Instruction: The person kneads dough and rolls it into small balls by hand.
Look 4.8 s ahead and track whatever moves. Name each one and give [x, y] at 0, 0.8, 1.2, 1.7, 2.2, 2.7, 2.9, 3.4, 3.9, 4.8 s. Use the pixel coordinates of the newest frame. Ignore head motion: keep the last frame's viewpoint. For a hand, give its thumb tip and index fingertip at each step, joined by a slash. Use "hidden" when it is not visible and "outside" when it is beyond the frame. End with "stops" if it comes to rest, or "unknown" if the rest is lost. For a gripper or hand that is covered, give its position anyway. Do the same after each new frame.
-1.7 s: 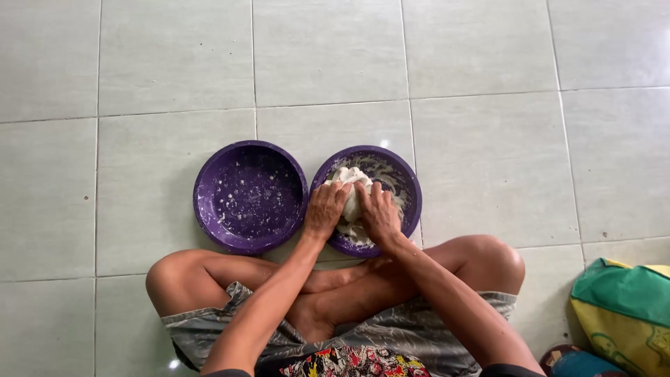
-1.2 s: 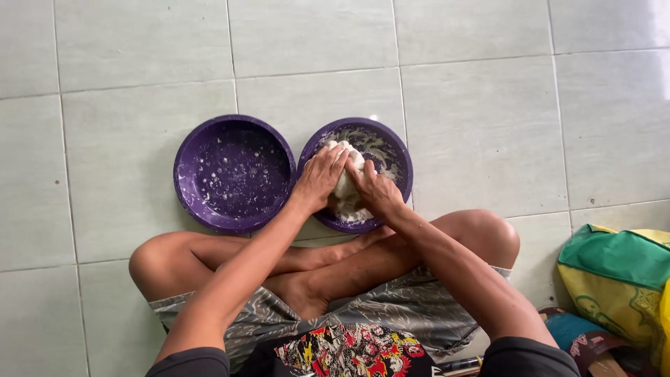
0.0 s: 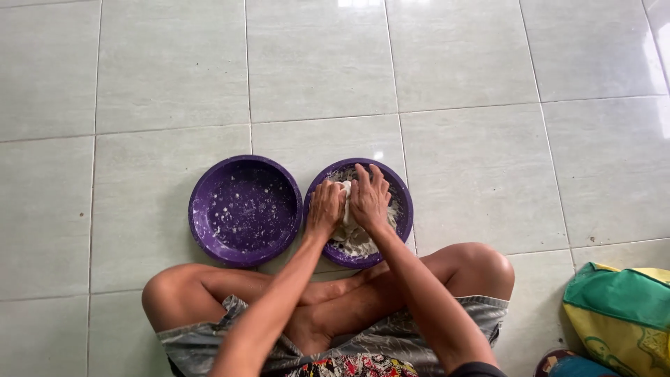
white dough lump: [348, 209] [346, 208] [351, 207] [351, 205] [353, 205] [353, 205] [339, 207] [351, 191] [355, 188] [356, 196]
left hand: [343, 193]/[339, 192] [345, 206]/[343, 176] [350, 198]/[350, 180] [336, 221]/[346, 186] [353, 228]/[347, 183] [351, 194]/[350, 181] [325, 200]/[318, 180] [350, 218]/[332, 172] [369, 207]/[358, 172] [349, 241]/[340, 189]
right hand: [355, 184]/[359, 166] [346, 199]/[351, 178] [350, 200]/[352, 184] [363, 238]/[356, 186] [360, 197]/[365, 173] [360, 188]/[358, 184] [354, 188]/[357, 173] [353, 186]/[361, 164] [366, 216]/[364, 228] [350, 213]/[355, 191]

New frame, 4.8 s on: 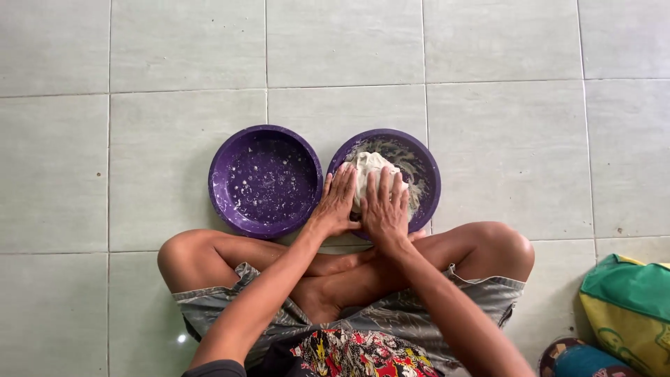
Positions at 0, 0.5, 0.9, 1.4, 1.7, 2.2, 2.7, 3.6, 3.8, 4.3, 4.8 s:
white dough lump: [372, 180] [371, 182] [372, 184] [369, 187] [367, 183] [375, 185] [371, 185] [362, 197] [369, 193] [376, 194] [368, 194]
left hand: [362, 224]/[356, 171] [365, 206]/[352, 207] [369, 179]/[367, 206] [369, 185]/[370, 208] [357, 207]/[363, 158] [353, 195]/[364, 160] [369, 174]/[364, 151] [350, 217]/[361, 160] [350, 183]/[362, 163] [365, 221]/[364, 160] [362, 219]/[372, 173]
right hand: [365, 198]/[372, 175] [369, 183]/[371, 202] [386, 179]/[382, 197] [383, 152]/[385, 171] [368, 164]/[372, 152] [383, 205]/[387, 178] [369, 176]/[376, 158] [374, 224]/[360, 167] [377, 197]/[371, 169] [383, 224]/[407, 184] [395, 206]/[390, 203]

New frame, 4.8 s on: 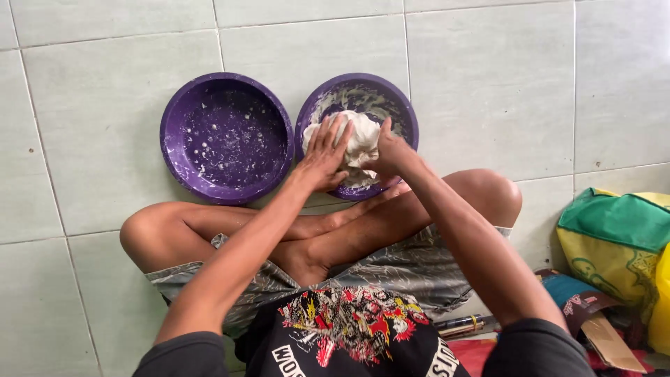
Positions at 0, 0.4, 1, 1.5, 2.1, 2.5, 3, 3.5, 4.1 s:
white dough lump: [349, 145] [351, 142] [354, 145] [351, 139] [346, 125] [349, 130] [348, 137] [351, 144] [344, 139]
left hand: [344, 172]/[351, 120] [357, 189]/[328, 122] [361, 168]/[345, 110] [355, 163]/[337, 112] [328, 162]/[292, 116] [330, 139]/[325, 110] [355, 168]/[353, 111] [344, 156]/[357, 131] [346, 149]/[332, 115]
right hand: [379, 156]/[374, 153] [337, 119]/[346, 157] [363, 110]/[365, 117] [353, 142]/[361, 128] [324, 121]/[334, 91] [327, 129]/[355, 104] [384, 141]/[388, 136] [371, 119]/[377, 117] [344, 129]/[357, 103]

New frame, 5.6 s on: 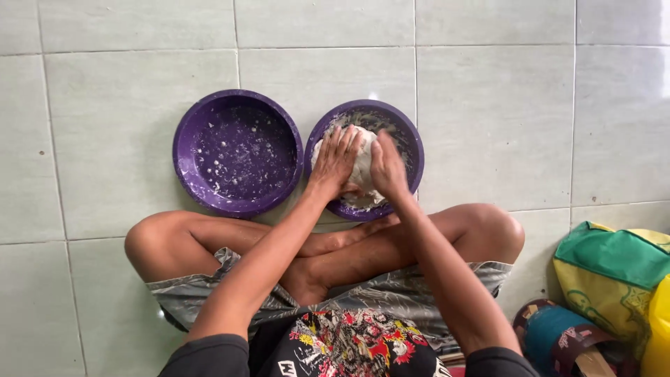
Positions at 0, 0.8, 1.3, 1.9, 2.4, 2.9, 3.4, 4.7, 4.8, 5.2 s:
white dough lump: [357, 161] [350, 166] [356, 166] [360, 155] [362, 157] [366, 156] [373, 157] [362, 157] [365, 160] [371, 158]
left hand: [358, 193]/[359, 135] [350, 193]/[344, 139] [339, 208]/[325, 149] [347, 193]/[343, 131] [350, 193]/[327, 133] [350, 198]/[341, 134] [367, 196]/[361, 127] [369, 193]/[374, 141] [362, 191]/[364, 135] [343, 182]/[369, 124]
right hand: [372, 145]/[380, 127] [354, 140]/[361, 119] [331, 165]/[339, 133] [365, 177]/[392, 137] [385, 176]/[400, 159] [380, 189]/[400, 146] [383, 152]/[389, 154] [387, 170]/[389, 178] [371, 170]/[378, 177] [366, 188]/[373, 186]

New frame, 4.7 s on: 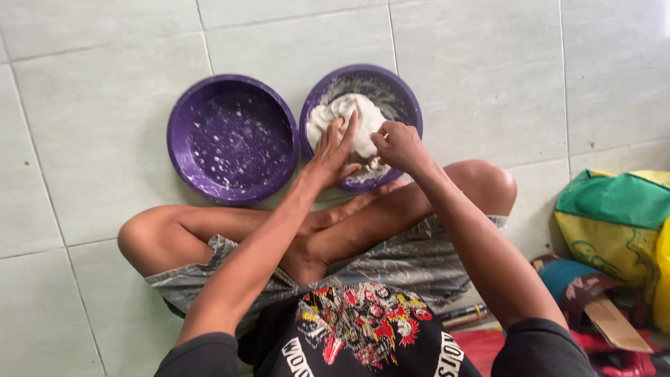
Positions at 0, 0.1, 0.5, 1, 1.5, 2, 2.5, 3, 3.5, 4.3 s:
left hand: [359, 165]/[357, 110] [351, 163]/[344, 104] [331, 157]/[349, 93] [343, 173]/[342, 106] [358, 161]/[344, 99] [351, 153]/[357, 126] [346, 154]/[338, 118] [344, 161]/[347, 130] [331, 140]/[339, 118] [329, 143]/[342, 129]
right hand: [374, 139]/[377, 146] [357, 141]/[366, 147] [357, 161]/[363, 158] [364, 133]/[352, 99] [368, 166]/[360, 122] [356, 151]/[363, 118] [351, 159]/[345, 125] [355, 167]/[347, 142] [361, 164]/[347, 131] [370, 158]/[350, 138]

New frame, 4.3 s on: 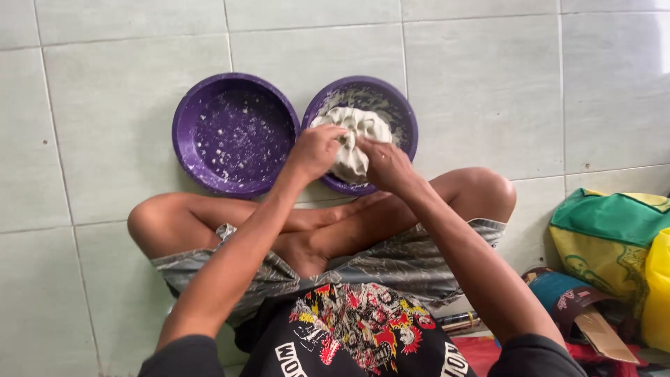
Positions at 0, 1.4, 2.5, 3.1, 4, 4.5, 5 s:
left hand: [334, 148]/[347, 135] [334, 181]/[345, 163] [345, 146]/[353, 132] [328, 173]/[334, 169] [331, 157]/[343, 148] [362, 131]/[356, 108] [356, 109]/[345, 123]
right hand: [373, 166]/[354, 145] [375, 186]/[353, 158] [375, 164]/[365, 140] [355, 182]/[348, 165] [362, 164]/[350, 135] [362, 134]/[367, 111] [360, 173]/[358, 140]

